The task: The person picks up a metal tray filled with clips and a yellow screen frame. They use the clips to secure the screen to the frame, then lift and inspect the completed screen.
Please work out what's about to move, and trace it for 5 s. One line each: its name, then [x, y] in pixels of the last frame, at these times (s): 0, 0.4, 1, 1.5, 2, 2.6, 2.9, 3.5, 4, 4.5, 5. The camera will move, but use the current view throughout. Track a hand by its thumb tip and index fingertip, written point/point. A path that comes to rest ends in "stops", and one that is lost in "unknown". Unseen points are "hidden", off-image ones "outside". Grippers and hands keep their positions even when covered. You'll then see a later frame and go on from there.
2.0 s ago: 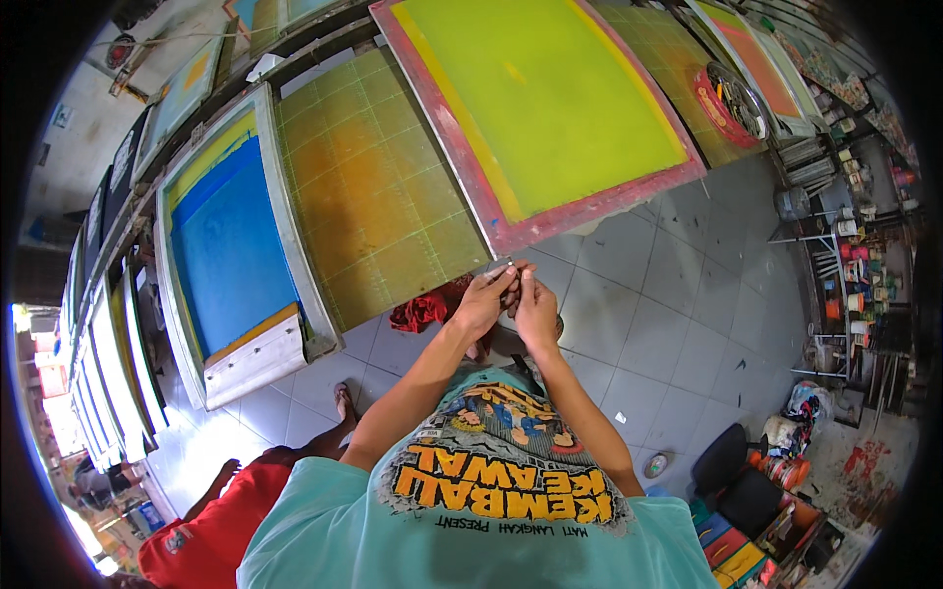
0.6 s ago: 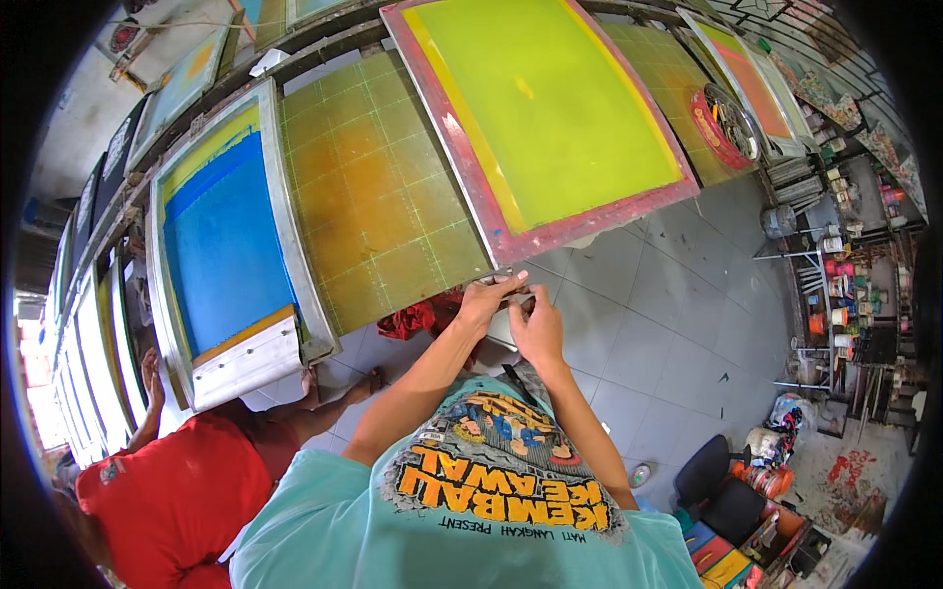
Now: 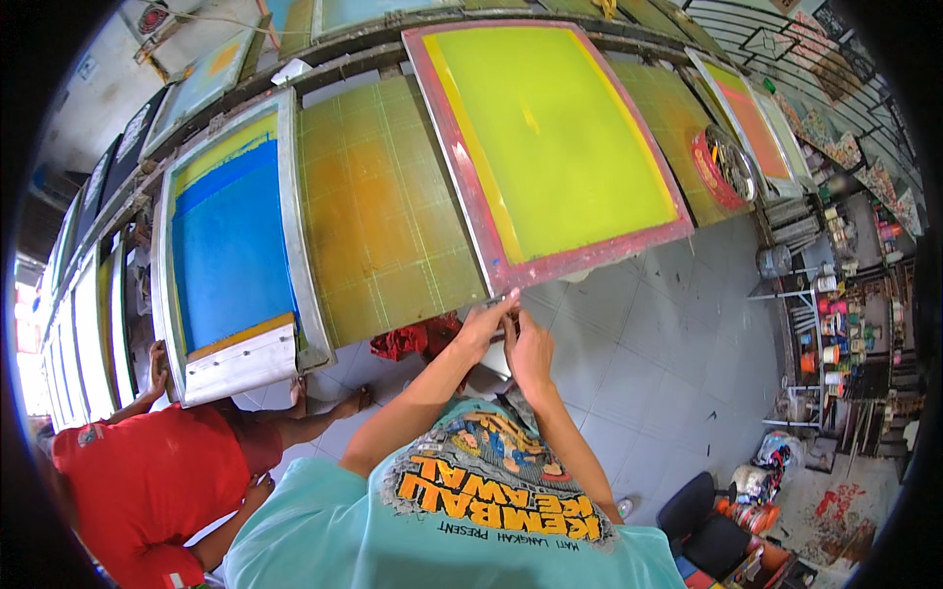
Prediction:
yellow mesh screen frame: [545, 140] [545, 140] [545, 140] [570, 133] outside [607, 162] [584, 193] [572, 154] [561, 141] [548, 126] [546, 130]
small metal clip: [495, 300] [489, 307] [469, 324] hidden hidden hidden hidden hidden hidden hidden hidden
left hand: [512, 297]/[518, 304] [510, 302]/[510, 311] [496, 314]/[486, 329] [446, 199]/[451, 245] outside [523, 209]/[475, 167] [495, 228]/[458, 238] [486, 200]/[452, 209] [473, 170]/[439, 188] [467, 133]/[450, 152] [464, 131]/[443, 145]
right hand: [508, 319]/[511, 321] [511, 320]/[521, 321] [696, 202]/[696, 206] [662, 161]/[656, 188] [738, 59]/[696, 47] [692, 181]/[688, 167] [667, 191]/[672, 187] [654, 171]/[660, 169] [655, 163]/[658, 165] [651, 133]/[654, 138] [646, 129]/[652, 133]

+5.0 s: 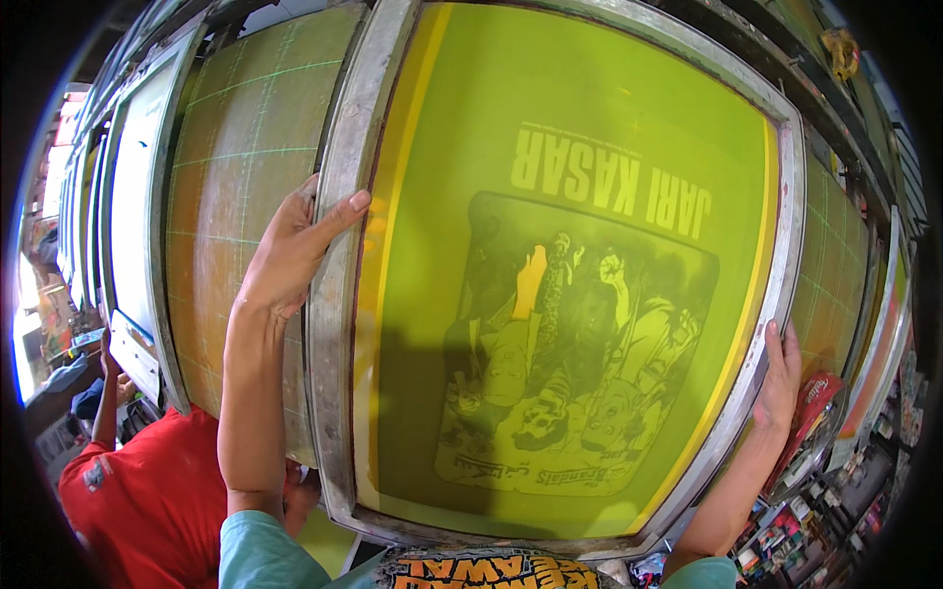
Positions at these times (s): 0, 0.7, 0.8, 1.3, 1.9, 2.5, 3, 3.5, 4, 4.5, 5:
yellow mesh screen frame: [575, 261] [574, 261] [576, 262] [574, 264] [573, 264] [574, 264] [573, 262] [572, 262] [570, 286] stops
left hand: [370, 196]/[357, 185] [368, 201]/[358, 185] [369, 199]/[361, 186] [369, 194]/[368, 190] [368, 187]/[368, 191] [357, 179]/[364, 199] [362, 180]/[370, 194] [362, 180]/[367, 201] [363, 183]/[362, 193] [358, 176]/[340, 199] [353, 176]/[336, 193]
right hand: [773, 325]/[777, 318] [773, 327]/[779, 319] [772, 326]/[779, 320] [771, 320]/[774, 311] [772, 319]/[774, 309] [772, 318]/[775, 309] [775, 318]/[774, 309] [775, 317]/[776, 310] [771, 315]/[775, 308] stops

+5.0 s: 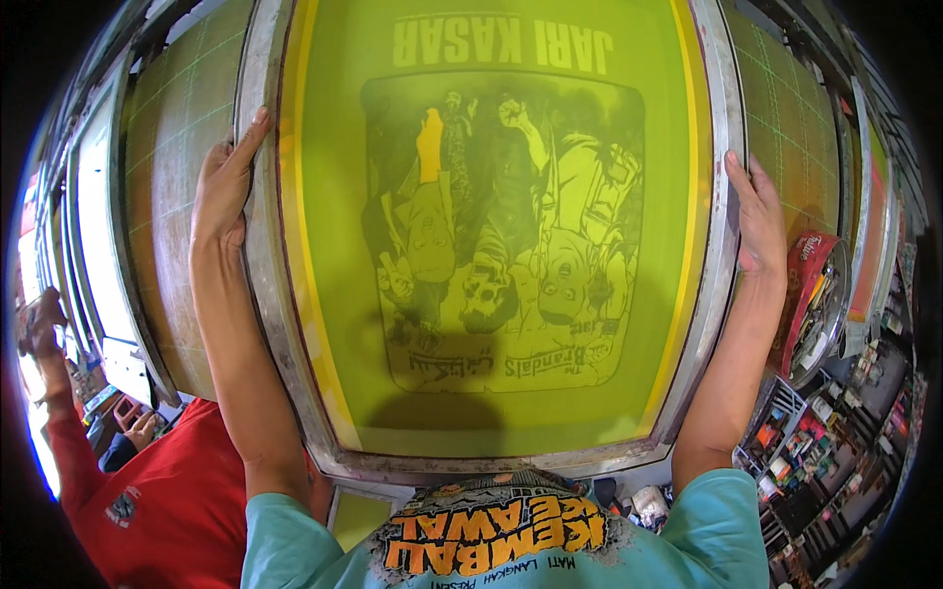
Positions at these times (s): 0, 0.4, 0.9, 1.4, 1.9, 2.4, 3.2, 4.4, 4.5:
left hand: [266, 113]/[261, 138] [420, 284]/[508, 255] [472, 291]/[549, 265] [262, 113]/[258, 124] [253, 114]/[255, 120] [253, 113]/[250, 123] [251, 113]/[254, 122] [259, 111]/[256, 135] [259, 111]/[257, 136]
right hand: [730, 154]/[735, 155] [731, 155]/[734, 155] [727, 154]/[734, 157] [719, 133]/[741, 109] [722, 134]/[738, 98] [722, 132]/[740, 105] stops

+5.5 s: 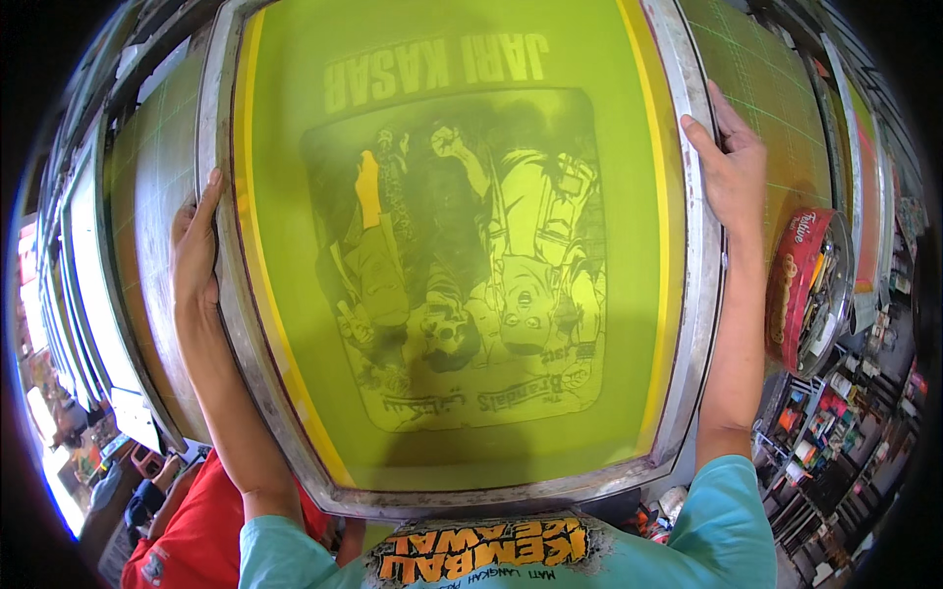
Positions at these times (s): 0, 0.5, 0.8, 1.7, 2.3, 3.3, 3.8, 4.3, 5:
yellow mesh screen frame: [449, 203] [450, 206] [450, 205] [451, 206] [451, 204] [451, 206] [451, 206] [443, 192] [459, 173]
left hand: [221, 169]/[219, 195] [218, 172]/[227, 189] [217, 171]/[223, 189] [216, 172]/[225, 189] [215, 176]/[216, 194] [214, 176]/[216, 193] [216, 172]/[222, 193] [219, 168]/[234, 183] [222, 174]/[234, 179]
right hand: [686, 115]/[707, 86] [685, 117]/[704, 85] [685, 115]/[703, 81] [684, 118]/[705, 84] [685, 118]/[706, 85] [685, 117]/[704, 83] [685, 111]/[703, 86] outside outside

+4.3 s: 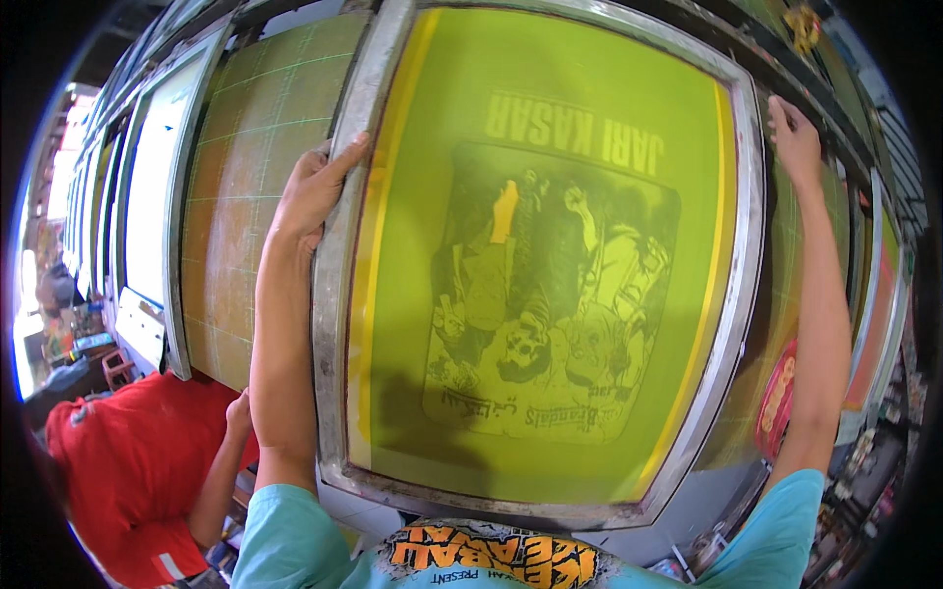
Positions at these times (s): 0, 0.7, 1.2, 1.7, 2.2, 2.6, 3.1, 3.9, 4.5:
right hand: [770, 99]/[775, 103] [723, 60]/[755, 61] [725, 56]/[726, 59] [735, 60]/[731, 65] [744, 104]/[770, 101] [740, 116]/[751, 107] stops

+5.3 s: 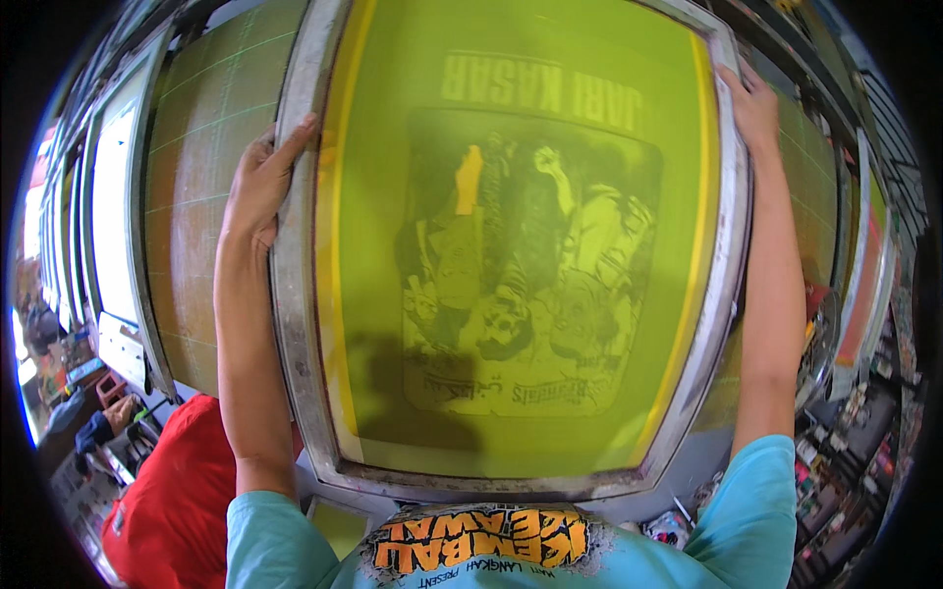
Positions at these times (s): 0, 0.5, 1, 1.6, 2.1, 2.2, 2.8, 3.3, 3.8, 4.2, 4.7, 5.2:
yellow mesh screen frame: [525, 199] [514, 211] [513, 217] [512, 217] [513, 214] [513, 212] [516, 207] [519, 205] [519, 196] [526, 189] stops
left hand: [314, 117]/[313, 129] [311, 119]/[303, 134] [303, 114]/[299, 139] [303, 120]/[294, 134] [307, 119]/[297, 136] [308, 120]/[294, 134] [306, 119]/[287, 136] [319, 119]/[292, 136] [333, 123]/[298, 120] outside outside outside
right hand: [719, 64]/[732, 57] [716, 62]/[724, 53] [714, 61]/[720, 50] [715, 60]/[719, 50] [715, 60]/[718, 48] [716, 61]/[719, 50] [717, 65]/[724, 52] [714, 54]/[737, 57] [490, 218]/[538, 127] [479, 227]/[537, 124] [472, 243]/[530, 129] unknown

